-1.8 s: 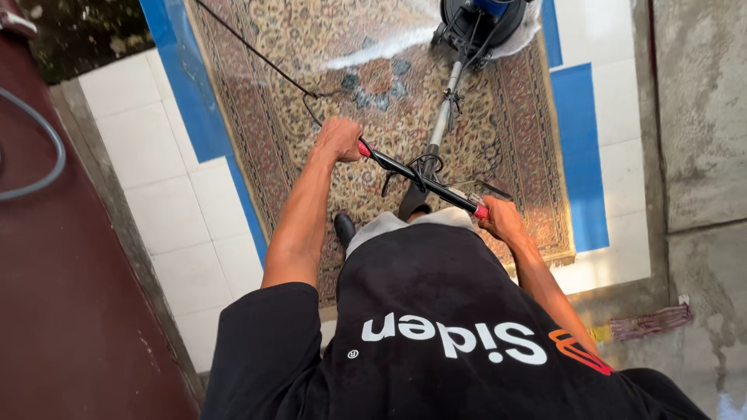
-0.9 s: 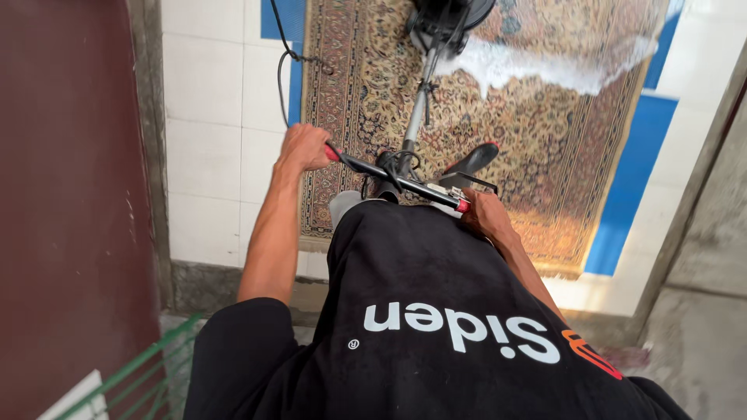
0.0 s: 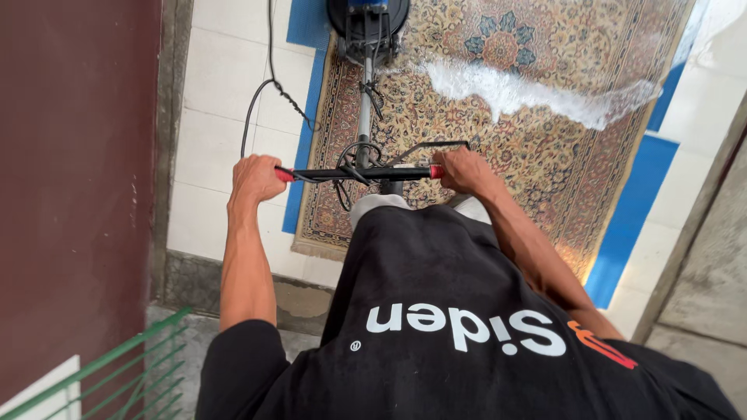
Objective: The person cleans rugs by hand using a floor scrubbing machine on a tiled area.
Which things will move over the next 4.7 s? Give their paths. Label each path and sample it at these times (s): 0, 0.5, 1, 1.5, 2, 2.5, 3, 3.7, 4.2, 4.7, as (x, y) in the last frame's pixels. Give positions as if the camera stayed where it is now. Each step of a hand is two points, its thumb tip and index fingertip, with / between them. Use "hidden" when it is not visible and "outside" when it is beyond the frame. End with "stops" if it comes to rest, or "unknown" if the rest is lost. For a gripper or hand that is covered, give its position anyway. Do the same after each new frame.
blue and black floor scrubbing machine: (369, 42) (423, 73) (560, 126) (667, 164) (703, 181) (657, 172) (545, 156) (385, 160) (351, 179) (427, 221)
left hand: (281, 176)/(277, 178) (323, 224)/(313, 230) (418, 253)/(415, 250) (503, 219)/(495, 209) (563, 177)/(559, 168) (528, 196)/(523, 184) (414, 196)/(411, 194) (294, 240)/(293, 240) (272, 291)/(271, 288) (336, 355)/(331, 353)
right hand: (445, 174)/(445, 164) (485, 216)/(491, 206) (568, 289)/(570, 281) (619, 307)/(623, 305) (644, 295)/(648, 291) (587, 295)/(592, 292) (516, 286)/(522, 287) (440, 265)/(443, 259) (432, 282)/(431, 277) (485, 338)/(490, 331)

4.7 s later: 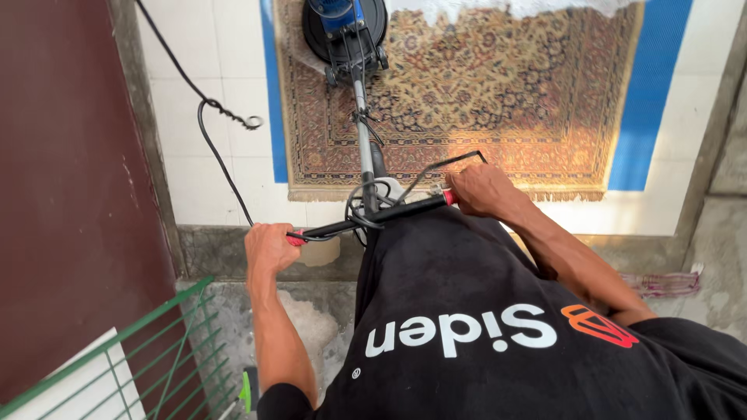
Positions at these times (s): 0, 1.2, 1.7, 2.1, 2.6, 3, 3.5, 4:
blue and black floor scrubbing machine: (355, 64) (652, 76) (612, 89) (518, 118) (382, 155) (304, 191) (275, 221) (353, 238)
left hand: (298, 240)/(293, 239) (491, 128)/(487, 127) (453, 127)/(449, 122) (375, 181)/(366, 173) (297, 235)/(295, 232) (253, 269)/(250, 272) (237, 319)/(232, 320) (305, 371)/(296, 382)
right hand: (456, 190)/(461, 183) (616, 224)/(618, 218) (550, 234)/(553, 231) (470, 266)/(479, 262) (427, 274)/(432, 269) (395, 275)/(397, 269) (378, 289)/(379, 284) (441, 343)/(441, 331)

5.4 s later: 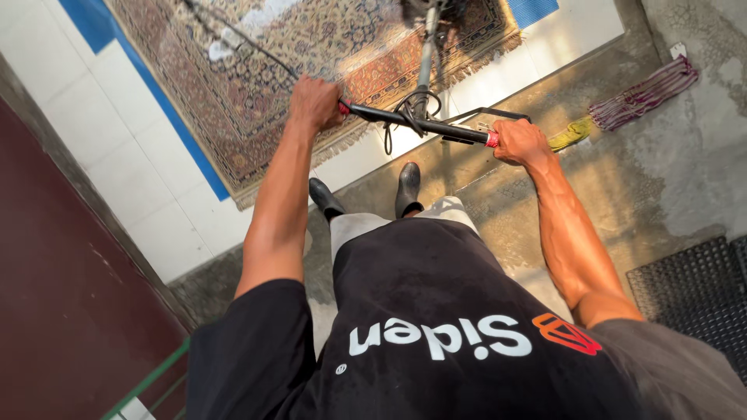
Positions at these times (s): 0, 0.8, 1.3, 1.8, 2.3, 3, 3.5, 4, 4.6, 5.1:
blue and black floor scrubbing machine: (433, 14) (348, 102) (229, 228) (171, 292) (195, 303) (328, 247) (400, 207) (440, 174) (498, 137) (472, 161)
left hand: (332, 111)/(330, 107) (272, 232)/(274, 230) (200, 335)/(196, 335) (188, 405)/(186, 395) outside (317, 390)/(313, 397) (336, 344)/(332, 346) (347, 279)/(346, 278) (415, 216)/(414, 211) (393, 248)/(387, 247)
right hand: (502, 143)/(501, 138) (412, 247)/(417, 237) (335, 296)/(334, 292) (306, 329)/(306, 325) (326, 354)/(325, 348) (445, 347)/(444, 337) (481, 345)/(482, 337) (482, 324)/(482, 317) (543, 269)/(542, 261) (529, 277)/(527, 267)

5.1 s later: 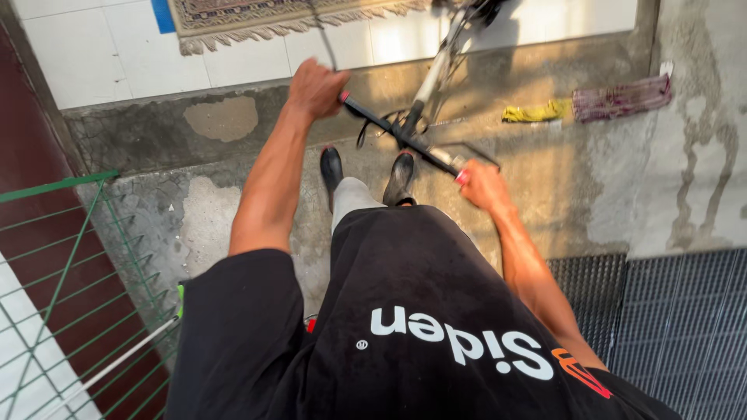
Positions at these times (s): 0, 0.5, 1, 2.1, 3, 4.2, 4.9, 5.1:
blue and black floor scrubbing machine: (462, 16) (349, 49) (222, 94) (140, 121) (178, 112) (377, 27) outside outside
left hand: (340, 96)/(333, 89) (252, 182)/(246, 176) (165, 230)/(154, 226) (151, 279)/(141, 277) (160, 287)/(152, 288) (228, 147)/(225, 141) (310, 70)/(314, 60) (334, 54)/(339, 47)
right hand: (466, 182)/(468, 172) (394, 229)/(396, 217) (310, 245)/(311, 237) (272, 241)/(274, 233) (298, 262)/(300, 257) (369, 231)/(372, 226) (429, 185)/(431, 178) (446, 175)/(448, 172)

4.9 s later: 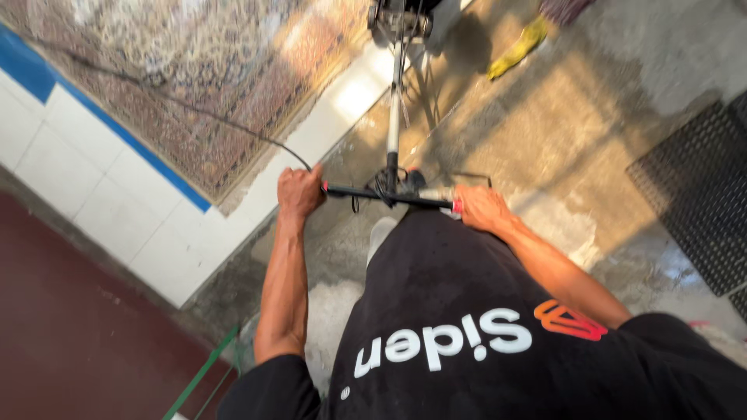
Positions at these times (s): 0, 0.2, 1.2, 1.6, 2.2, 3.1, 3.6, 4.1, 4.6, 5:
blue and black floor scrubbing machine: (400, 26) (407, 5) outside outside outside outside outside outside outside outside
left hand: (317, 189)/(315, 182) (324, 166)/(324, 159) outside outside outside outside outside outside outside outside
right hand: (464, 204)/(461, 198) (472, 186)/(472, 181) (325, 5)/outside outside outside outside outside outside outside outside

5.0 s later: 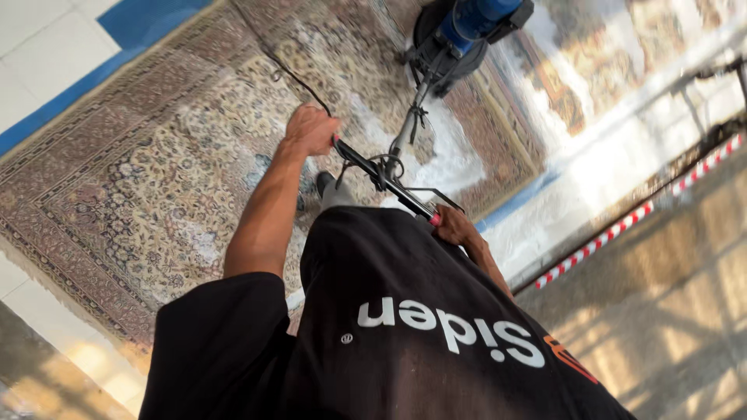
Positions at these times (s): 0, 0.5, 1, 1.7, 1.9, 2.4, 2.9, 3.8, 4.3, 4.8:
blue and black floor scrubbing machine: (431, 72) (390, 9) outside (325, 14) (290, 37) (176, 131) (85, 221) outside outside outside
left hand: (319, 144)/(323, 135) (310, 93)/(312, 86) (351, 74)/(352, 67) (320, 151)/(314, 144) (307, 183)/(298, 173) (249, 237)/(239, 237) (188, 297)/(180, 298) outside (4, 390)/(6, 391) (68, 397)/(65, 402)
right hand: (435, 229)/(442, 221) (458, 156)/(456, 144) (506, 76)/(503, 68) (462, 88)/(452, 80) (438, 98)/(426, 93) (354, 124)/(338, 120) (259, 157)/(250, 159) outside outside (133, 252)/(126, 249)

